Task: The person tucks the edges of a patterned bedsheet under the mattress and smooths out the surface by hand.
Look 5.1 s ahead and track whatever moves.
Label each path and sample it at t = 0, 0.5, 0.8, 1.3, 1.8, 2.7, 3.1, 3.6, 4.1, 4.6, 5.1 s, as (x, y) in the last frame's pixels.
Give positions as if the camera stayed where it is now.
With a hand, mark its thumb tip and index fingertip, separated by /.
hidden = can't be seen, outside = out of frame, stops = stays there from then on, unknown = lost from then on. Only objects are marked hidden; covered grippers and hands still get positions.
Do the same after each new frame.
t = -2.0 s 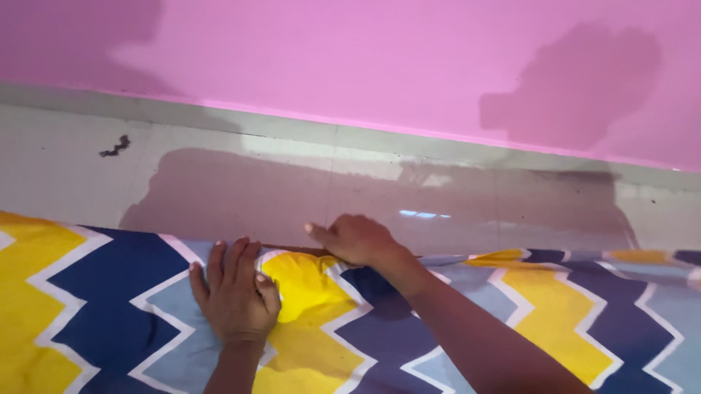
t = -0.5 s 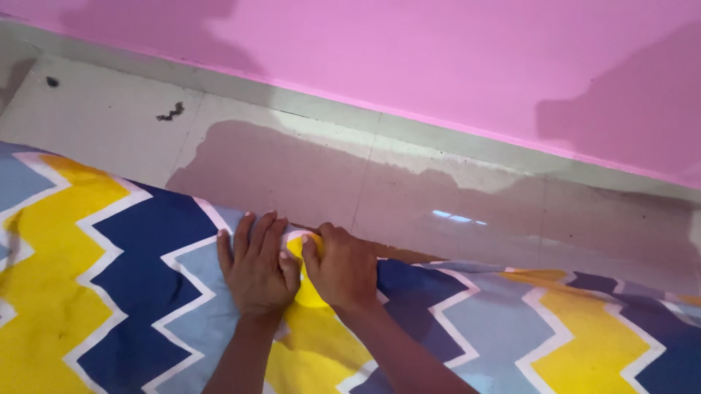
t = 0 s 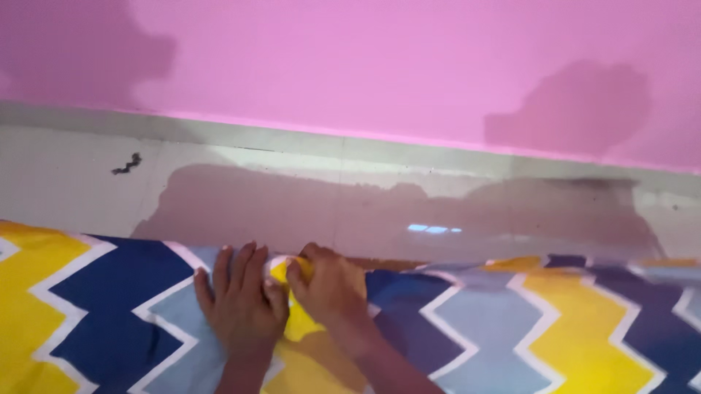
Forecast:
zigzag patterned bedsheet: (367, 323) (320, 332) (304, 340) (292, 329) (286, 324) (279, 326) (302, 333) (349, 337) (364, 346) (373, 357) (383, 333)
left hand: (271, 275)/(263, 250) (281, 276)/(273, 252) (279, 280)/(269, 255) (273, 279)/(266, 254) (260, 273)/(242, 251) (201, 264)/(173, 241) (269, 274)/(250, 247) (332, 285)/(321, 251) (351, 291)/(352, 267) (373, 294)/(366, 268) (372, 294)/(359, 269)
right hand: (291, 261)/(305, 258) (300, 261)/(311, 253) (304, 271)/(309, 253) (291, 309)/(312, 267) (360, 278)/(383, 258) (309, 300)/(334, 262) (343, 306)/(366, 272) (356, 299)/(371, 269) (383, 303)/(382, 283) (382, 314)/(380, 283) (473, 287)/(493, 263)

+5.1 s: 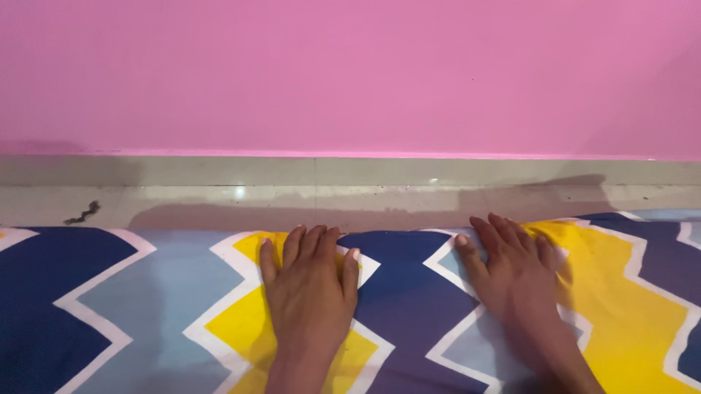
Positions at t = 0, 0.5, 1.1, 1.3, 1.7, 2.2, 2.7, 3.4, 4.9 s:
zigzag patterned bedsheet: (372, 312) (367, 321) (387, 321) (389, 322) (390, 325) (376, 322) (378, 321) (375, 324) (347, 351)
left hand: (352, 252)/(333, 231) (353, 253)/(334, 234) (353, 253)/(333, 233) (352, 253)/(333, 233) (351, 255)/(334, 234) (353, 253)/(334, 233) (353, 253)/(336, 235) (350, 252)/(336, 237) (337, 250)/(332, 229)
right hand: (465, 241)/(480, 218) (407, 276)/(406, 239) (455, 248)/(471, 220) (458, 245)/(466, 218) (443, 253)/(457, 222) (428, 224)/(458, 246) (429, 240)/(439, 244) (412, 238)/(411, 233) (340, 271)/(344, 243)

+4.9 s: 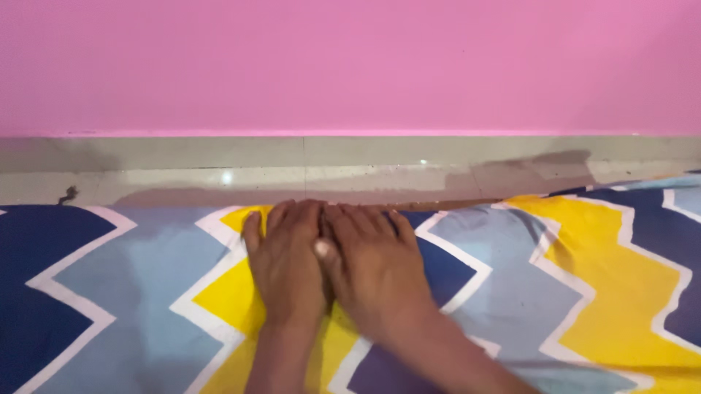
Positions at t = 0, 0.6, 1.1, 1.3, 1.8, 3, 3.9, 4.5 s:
zigzag patterned bedsheet: (340, 323) (371, 306) (364, 315) (380, 303) (395, 307) (500, 312) (542, 323) (528, 318)
left hand: (327, 223)/(322, 203) (343, 230)/(337, 210) (341, 230)/(336, 208) (341, 229)/(333, 205) (342, 229)/(331, 206) (423, 241)/(410, 208) (421, 247)/(405, 213) (418, 242)/(401, 210)
right hand: (331, 243)/(334, 215) (351, 205)/(345, 205) (365, 290)/(378, 222) (459, 252)/(476, 201) (426, 251)/(428, 214) (528, 276)/(548, 219) (550, 273)/(568, 221) (554, 265)/(566, 218)

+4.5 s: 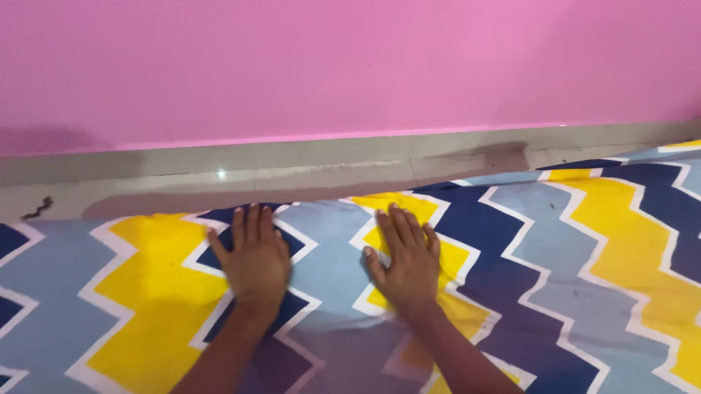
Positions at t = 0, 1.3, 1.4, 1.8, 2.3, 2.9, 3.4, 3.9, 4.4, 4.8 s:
zigzag patterned bedsheet: (350, 290) (378, 295) (390, 293) (404, 281) (405, 285) (393, 283) (394, 281) (398, 280) (392, 284) (395, 287)
left hand: (275, 235)/(263, 210) (354, 254)/(337, 219) stops
right hand: (368, 249)/(381, 213) (370, 252)/(384, 213) (402, 232)/(408, 205) (445, 223)/(452, 195) (455, 218)/(466, 192) (394, 199)/(401, 194) (375, 199)/(377, 199) (371, 204)/(372, 204) (349, 205)/(367, 205) (337, 194)/(354, 196)

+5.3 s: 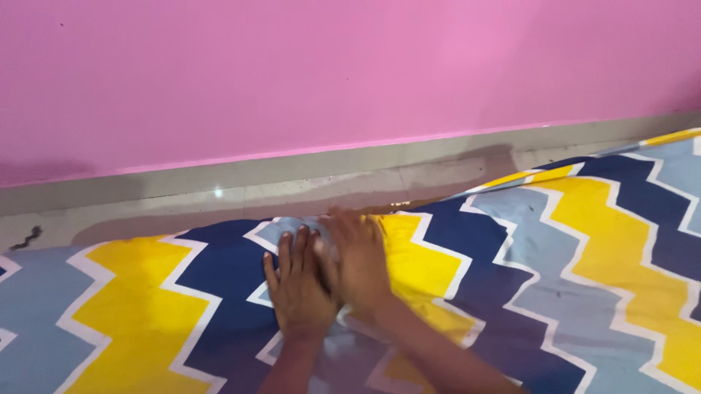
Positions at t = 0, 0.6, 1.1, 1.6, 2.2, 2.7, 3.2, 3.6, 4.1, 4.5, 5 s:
zigzag patterned bedsheet: (405, 293) (392, 294) (371, 306) (389, 300) (397, 310) (383, 320) (387, 318) (412, 308) (445, 306) (496, 299) (490, 282)
left hand: (330, 262)/(311, 232) (344, 264)/(311, 230) (347, 262)/(311, 231) (344, 265)/(313, 233) (346, 264)/(315, 232) (346, 264)/(314, 232) (345, 265)/(315, 232) (344, 265)/(314, 231) (391, 236)/(366, 210) (390, 238)/(369, 208) (395, 233)/(371, 208)
right hand: (320, 245)/(325, 221) (411, 251)/(428, 209) (351, 258)/(361, 215) (403, 237)/(415, 204) (411, 232)/(415, 203) (375, 280)/(386, 234) (401, 283)/(414, 238) (407, 266)/(419, 224) (450, 218)/(462, 190) (460, 215)/(468, 189) (467, 212)/(472, 186)

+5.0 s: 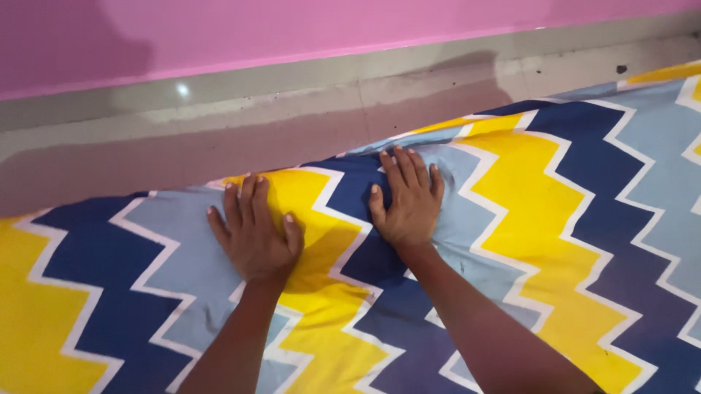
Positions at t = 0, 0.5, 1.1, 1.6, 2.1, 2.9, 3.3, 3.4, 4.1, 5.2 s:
zigzag patterned bedsheet: (383, 268) (387, 255) (379, 250) (370, 248) (368, 248) (387, 243) (385, 243) (383, 244) (381, 238) (406, 243)
right hand: (375, 187)/(385, 154) (376, 183)/(385, 151) (373, 182)/(383, 150) (373, 179)/(382, 146) (359, 174)/(378, 157) (353, 173)/(365, 163) (343, 165)/(353, 176) (326, 163)/(330, 167) (307, 165)/(312, 167) (346, 225)/(356, 174)

